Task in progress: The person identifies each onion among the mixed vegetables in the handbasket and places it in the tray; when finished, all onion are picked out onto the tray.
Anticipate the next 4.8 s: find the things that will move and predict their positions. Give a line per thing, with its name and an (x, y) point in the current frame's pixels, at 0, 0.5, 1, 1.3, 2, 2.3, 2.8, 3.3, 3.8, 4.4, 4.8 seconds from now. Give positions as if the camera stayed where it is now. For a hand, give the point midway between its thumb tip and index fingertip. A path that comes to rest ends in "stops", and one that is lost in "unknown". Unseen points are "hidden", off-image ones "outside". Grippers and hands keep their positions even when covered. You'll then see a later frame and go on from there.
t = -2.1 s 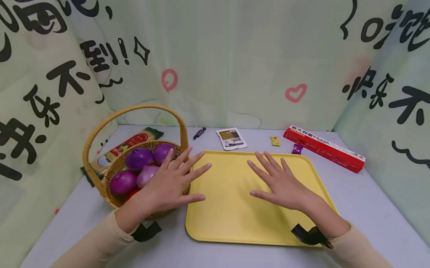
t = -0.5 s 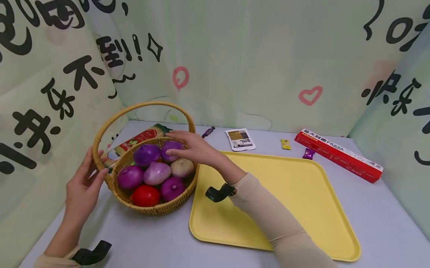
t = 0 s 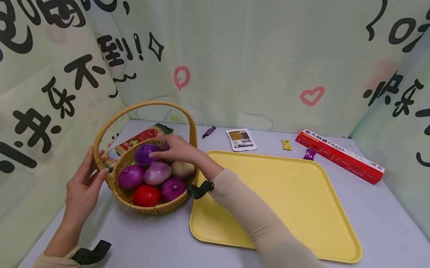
dark purple onion: (146, 155) (146, 155) (145, 154) (145, 154) (144, 147) (143, 145) (154, 145) (173, 141) (198, 136) (221, 138) (229, 141)
right hand: (159, 148) (153, 154) (152, 150) (150, 149) (148, 143) (146, 142) (157, 142) (176, 138) (202, 133) (227, 136) (234, 139)

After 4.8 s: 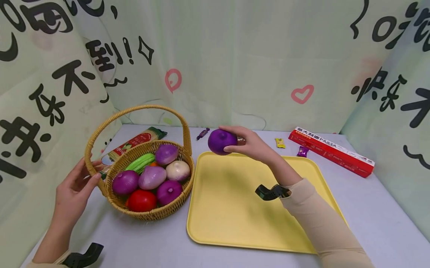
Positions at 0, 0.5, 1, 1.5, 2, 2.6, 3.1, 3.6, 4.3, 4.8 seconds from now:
dark purple onion: (222, 141) (224, 152) (223, 161) (224, 165) stops
right hand: (227, 139) (230, 149) (228, 157) (229, 161) (229, 161) (231, 158) (234, 152) (235, 148) (226, 146) (209, 150)

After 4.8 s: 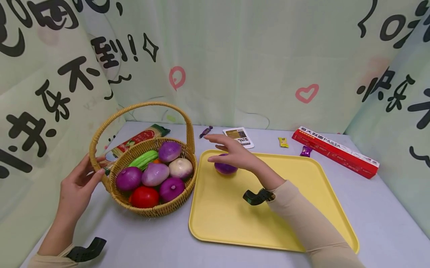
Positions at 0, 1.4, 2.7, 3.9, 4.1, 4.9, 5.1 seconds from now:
pale lilac onion: (155, 174) (155, 174) (155, 175) (154, 173) (153, 171) (163, 161) (169, 159)
right hand: (213, 148) (168, 154) (157, 173) (156, 169) (156, 167) (168, 157) (173, 156)

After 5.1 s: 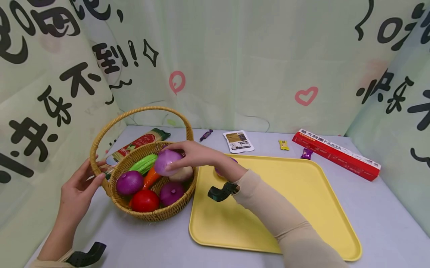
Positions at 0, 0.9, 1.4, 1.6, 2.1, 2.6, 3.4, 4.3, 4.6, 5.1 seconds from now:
pale lilac onion: (169, 162) (201, 160) (210, 160) (214, 160) (227, 161) (238, 161) (255, 161) (264, 168) stops
right hand: (173, 159) (205, 158) (214, 158) (218, 159) (230, 159) (240, 159) (258, 160) (266, 165) stops

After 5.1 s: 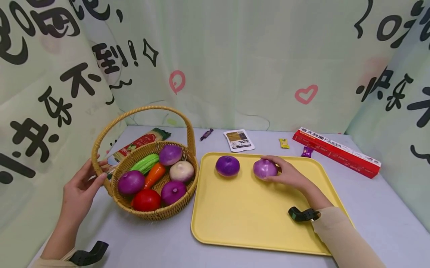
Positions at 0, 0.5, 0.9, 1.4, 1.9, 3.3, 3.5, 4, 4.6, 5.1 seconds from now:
right hand: (267, 167) (268, 165) (271, 162) (271, 158) (269, 155) (248, 147) (247, 148) (239, 147) (226, 146) (209, 146)

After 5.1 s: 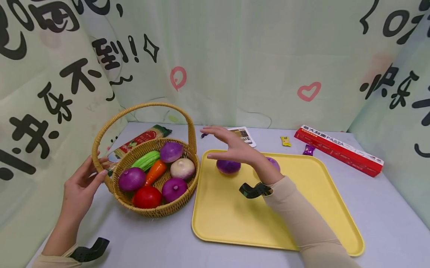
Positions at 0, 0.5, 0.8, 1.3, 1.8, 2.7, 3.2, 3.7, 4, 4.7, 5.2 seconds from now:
magenta-purple onion: (132, 179) (132, 179) (132, 179) (132, 179) (132, 179) (132, 179) (132, 179) (130, 180) (130, 180) (130, 173) (139, 163)
right hand: (210, 143) (190, 145) (177, 146) (163, 146) (150, 146) (133, 162) (134, 168) (133, 179) (131, 181) (131, 174) (141, 164)

